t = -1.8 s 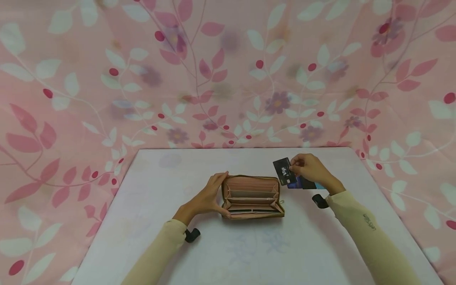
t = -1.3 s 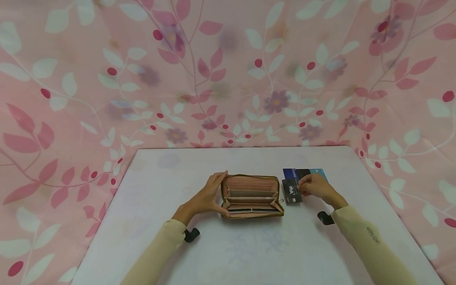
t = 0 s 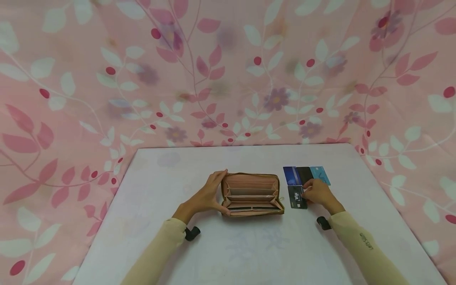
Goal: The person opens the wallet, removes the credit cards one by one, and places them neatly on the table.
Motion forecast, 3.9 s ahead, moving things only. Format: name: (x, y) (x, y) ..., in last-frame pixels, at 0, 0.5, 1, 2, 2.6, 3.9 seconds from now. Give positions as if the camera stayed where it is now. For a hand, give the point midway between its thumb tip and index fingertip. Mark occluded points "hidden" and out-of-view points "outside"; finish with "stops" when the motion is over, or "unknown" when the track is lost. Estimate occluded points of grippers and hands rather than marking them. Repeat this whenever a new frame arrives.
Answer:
left hand: (228, 192) (228, 192) (228, 192) (262, 195) (267, 198) (267, 197)
right hand: (303, 194) (305, 192) (277, 178) (270, 196) stops

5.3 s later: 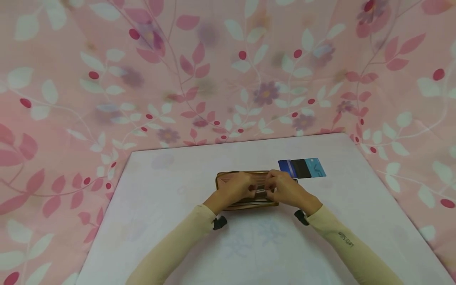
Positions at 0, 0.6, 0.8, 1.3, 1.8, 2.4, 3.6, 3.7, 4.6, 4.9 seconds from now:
left hand: (252, 193) (254, 193) (253, 192) (255, 192) (244, 190) (219, 193) (224, 193) stops
right hand: (265, 194) (266, 194) (266, 194) (265, 195) (263, 194) (263, 194) (243, 191) stops

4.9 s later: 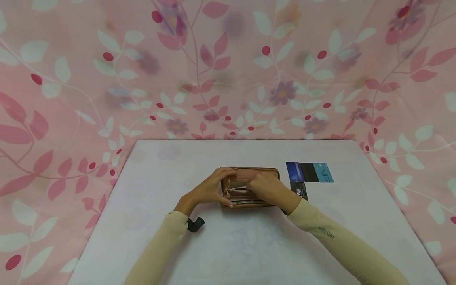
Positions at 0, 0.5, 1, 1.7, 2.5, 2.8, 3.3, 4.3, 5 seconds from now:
plain black card: hidden hidden hidden (243, 187) (256, 183) (269, 175) (297, 175) (317, 195) (317, 194)
right hand: (251, 190) (247, 186) (256, 187) (254, 190) (255, 179) (270, 171) (301, 170) (324, 193) (320, 193)

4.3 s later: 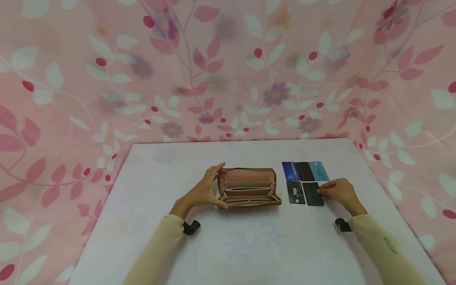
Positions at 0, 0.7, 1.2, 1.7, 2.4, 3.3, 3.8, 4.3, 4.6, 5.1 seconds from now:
black VIP card: hidden hidden hidden hidden hidden hidden (252, 202) (261, 194) (281, 182) (318, 186)
right hand: (319, 191) (316, 192) (277, 184) (257, 201) (263, 198) (262, 204) (261, 203) (267, 195) (285, 180) (322, 181)

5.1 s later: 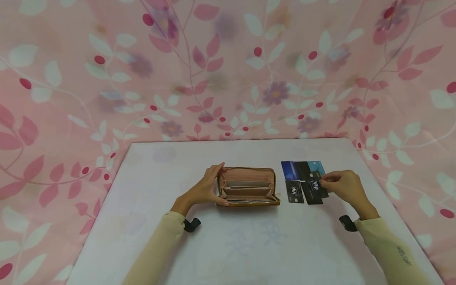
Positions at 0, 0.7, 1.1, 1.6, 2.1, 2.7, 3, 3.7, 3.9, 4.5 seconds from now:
black VIP card: (317, 185) (331, 191) stops
right hand: (321, 181) (337, 188) (334, 190) (332, 193) (298, 176) (254, 200) (254, 202) (253, 203) (253, 204) (258, 199)

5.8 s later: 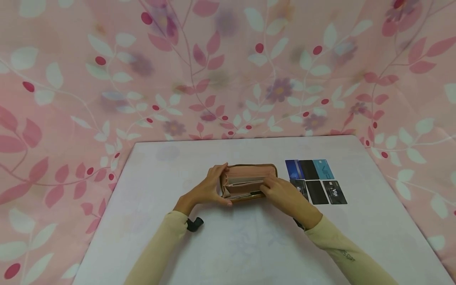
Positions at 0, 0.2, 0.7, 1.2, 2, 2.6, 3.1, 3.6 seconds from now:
black VIP card: (256, 193) (256, 193) (264, 194) (306, 169) (347, 176) (349, 179) stops
right hand: (265, 190) (265, 191) (268, 193) (312, 169) (353, 174) (354, 180) (347, 181) (275, 181)

